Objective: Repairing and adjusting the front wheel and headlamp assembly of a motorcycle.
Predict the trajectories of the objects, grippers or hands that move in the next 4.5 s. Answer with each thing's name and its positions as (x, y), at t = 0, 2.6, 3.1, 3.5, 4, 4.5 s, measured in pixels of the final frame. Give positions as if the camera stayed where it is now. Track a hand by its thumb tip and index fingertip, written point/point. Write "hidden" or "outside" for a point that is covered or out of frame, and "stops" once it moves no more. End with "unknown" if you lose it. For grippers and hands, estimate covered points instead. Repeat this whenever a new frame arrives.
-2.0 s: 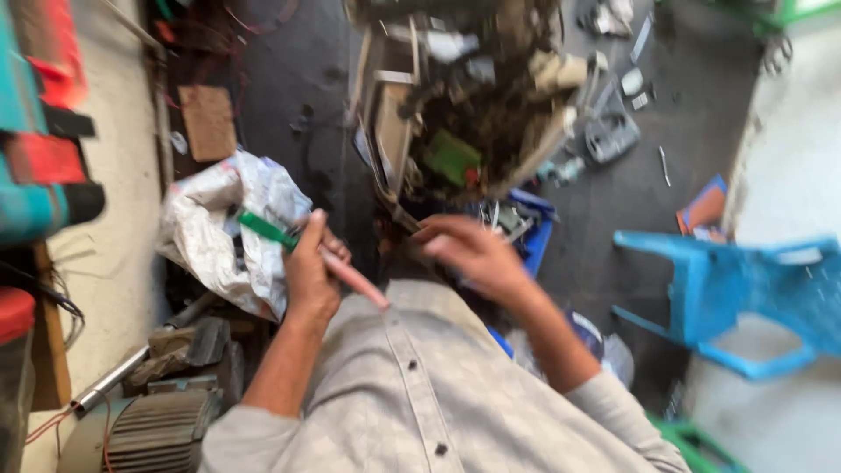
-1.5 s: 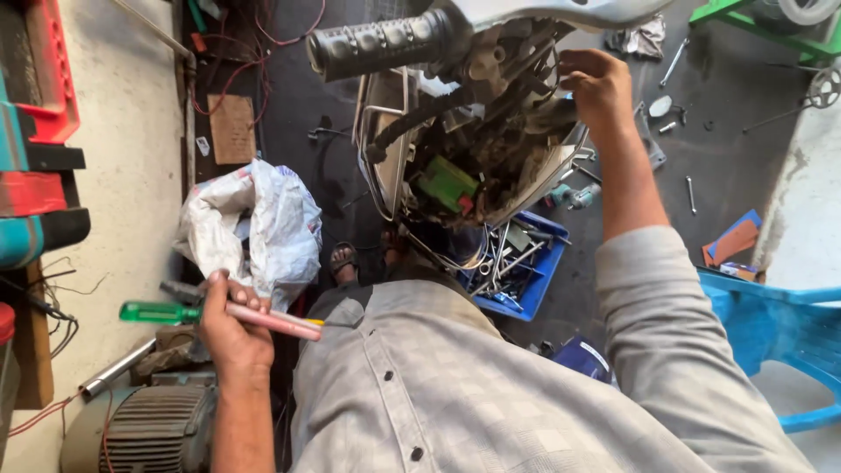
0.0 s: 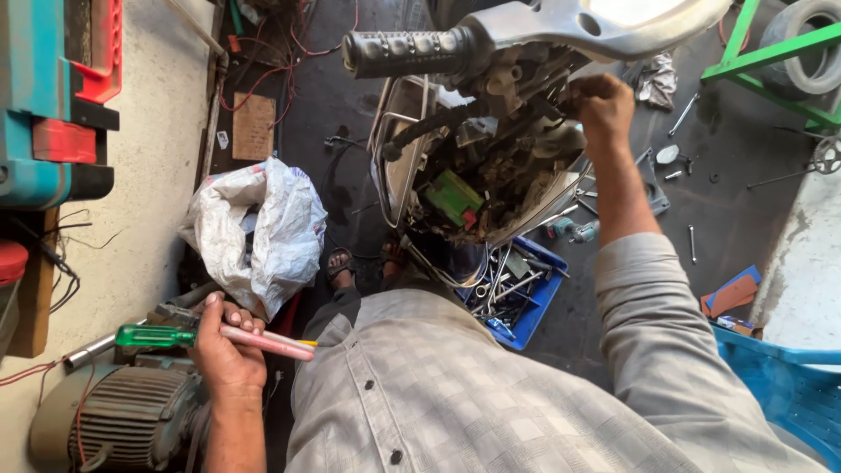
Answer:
screwdriver with green handle and yellow shaft: (236, 339) (267, 287) (265, 290) (285, 301) (349, 359) (474, 448)
pliers with pink-orange handles: (239, 335) hidden hidden hidden hidden (475, 459)
thin black cable: hidden outside outside outside (498, 335) (498, 335)
left hand: (212, 298)/(222, 303) (326, 307)/(323, 277) (319, 316)/(318, 285) (332, 327)/(335, 296) (402, 372)/(397, 341) (517, 427)/(502, 421)
right hand: (582, 93)/(578, 82) outside outside outside (439, 462)/(445, 440) outside/(487, 444)

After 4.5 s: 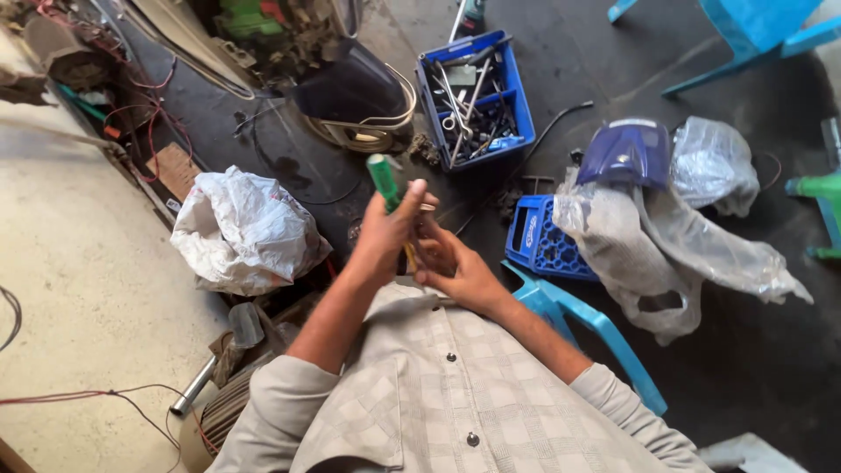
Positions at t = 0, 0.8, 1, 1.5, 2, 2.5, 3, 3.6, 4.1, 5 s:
screwdriver with green handle and yellow shaft: (405, 234) (321, 202) (307, 215) (306, 223) (346, 216) (369, 219) (334, 210) (357, 210) (359, 214) (342, 210)
pliers with pink-orange handles: (423, 243) (447, 213) (456, 236) (415, 266) (430, 223) (428, 197) (420, 191) stops
left hand: (415, 185)/(418, 195) (356, 205)/(344, 191) (337, 228)/(332, 215) (328, 237)/(329, 227) (349, 222)/(340, 214) (370, 217)/(377, 219) (340, 211)/(344, 211) (348, 218)/(347, 223) (348, 216)/(345, 222) (349, 213)/(342, 207)
right hand: (419, 276)/(422, 223) (444, 222)/(439, 214) (447, 245)/(443, 238) (411, 273)/(416, 266) (426, 217)/(435, 220) (427, 217)/(429, 202) (385, 218)/(386, 217) (378, 191)/(378, 186) (391, 203)/(391, 202) (358, 218)/(358, 225)

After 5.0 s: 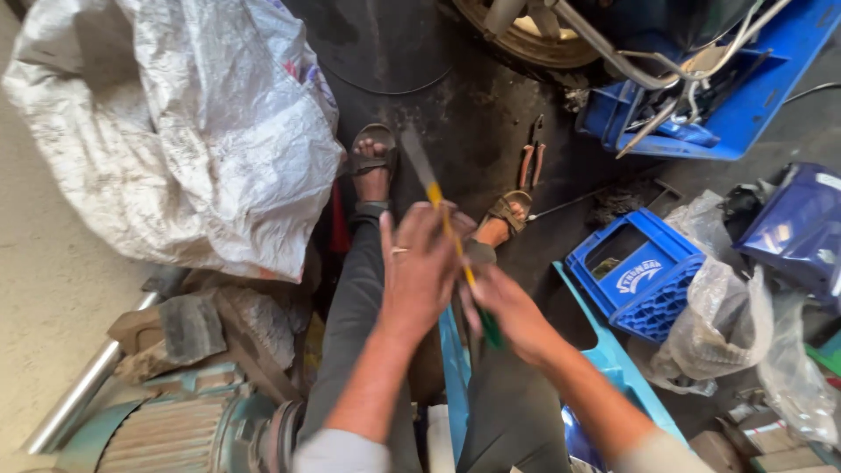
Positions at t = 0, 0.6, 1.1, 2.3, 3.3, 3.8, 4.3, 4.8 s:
screwdriver with green handle and yellow shaft: (451, 236) (445, 140) (434, 125) (440, 122) (444, 116) (443, 112) (446, 111) (450, 118)
left hand: (469, 275)/(463, 252) (401, 203)/(398, 188) (402, 191)/(396, 174) (410, 190)/(404, 174) (413, 189)/(407, 175) (411, 188)/(407, 174) (406, 177)/(383, 175) (405, 177)/(393, 179)
right hand: (475, 281)/(457, 269) (436, 151)/(432, 145) (425, 135)/(422, 133) (430, 134)/(427, 133) (430, 133)/(427, 132) (429, 132)/(426, 129) (425, 153)/(403, 147) (416, 160)/(405, 162)

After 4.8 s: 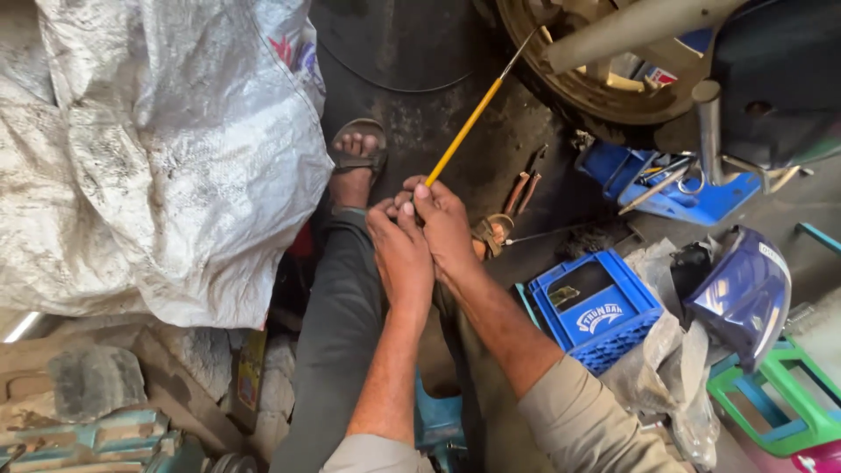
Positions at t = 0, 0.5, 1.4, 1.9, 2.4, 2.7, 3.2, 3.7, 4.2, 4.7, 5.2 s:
screwdriver with green handle and yellow shaft: (460, 137) (464, 130) (472, 133) (455, 119) (458, 113) (455, 122) (454, 118) (445, 119) (435, 127) stops
left hand: (406, 201)/(389, 200) (410, 200)/(364, 190) (398, 162)/(411, 178) (359, 156)/(399, 174) (343, 163)/(361, 137) (370, 163)/(392, 163) (372, 161)/(387, 167) (361, 158)/(377, 180) (378, 168)/(368, 151) (328, 163)/(321, 136) (336, 165)/(304, 127)
right hand: (417, 181)/(403, 181) (439, 175)/(412, 179) (449, 142)/(439, 193) (434, 140)/(414, 176) (450, 129)/(428, 192) (430, 135)/(421, 193) (422, 134)/(414, 190) (408, 134)/(405, 187) (435, 142)/(411, 198) (408, 188)/(383, 180) (442, 159)/(411, 188)

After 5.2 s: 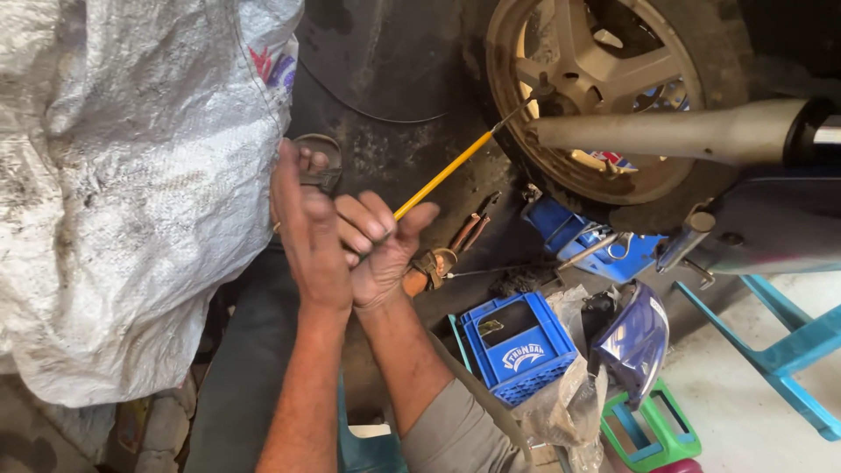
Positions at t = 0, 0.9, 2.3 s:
left hand: (326, 204)/(292, 145) (386, 206)/(367, 200) (384, 202)/(367, 208)
right hand: (429, 206)/(392, 228) (401, 187)/(382, 237) (407, 192)/(388, 238)

